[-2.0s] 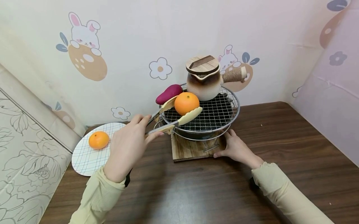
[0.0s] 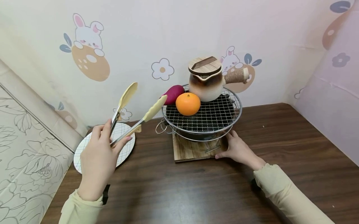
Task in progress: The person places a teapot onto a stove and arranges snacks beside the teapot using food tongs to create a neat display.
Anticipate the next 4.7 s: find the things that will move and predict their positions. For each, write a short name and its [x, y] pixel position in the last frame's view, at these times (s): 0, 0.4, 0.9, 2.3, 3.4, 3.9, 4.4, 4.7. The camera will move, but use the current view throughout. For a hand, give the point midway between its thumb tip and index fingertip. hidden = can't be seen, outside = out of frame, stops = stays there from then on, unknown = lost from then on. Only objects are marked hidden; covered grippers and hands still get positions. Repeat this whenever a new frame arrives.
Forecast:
metal food tongs with cream tips: [132, 124] [113, 136] [101, 148] [92, 158] [95, 156] [103, 148] [114, 141] [125, 137]
orange mandarin: [101, 140] [101, 140] [101, 140] [101, 140] [103, 136] [114, 123] [127, 111] [139, 107]
left hand: [125, 129] [107, 139] [95, 150] [88, 165] [93, 162] [100, 153] [111, 145] [120, 144]

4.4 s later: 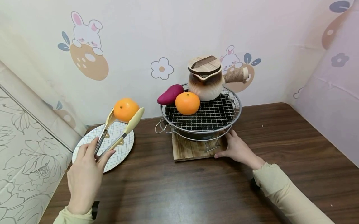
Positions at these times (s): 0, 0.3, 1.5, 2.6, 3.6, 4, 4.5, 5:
metal food tongs with cream tips: [113, 141] [124, 137] [180, 135] [193, 136] [170, 124] [141, 120] [132, 123] [140, 130]
orange mandarin: [126, 110] [138, 106] [201, 108] [214, 114] stops
left hand: [110, 145] [119, 144] [172, 140] [187, 138] [162, 130] [137, 126] [130, 130] [140, 136]

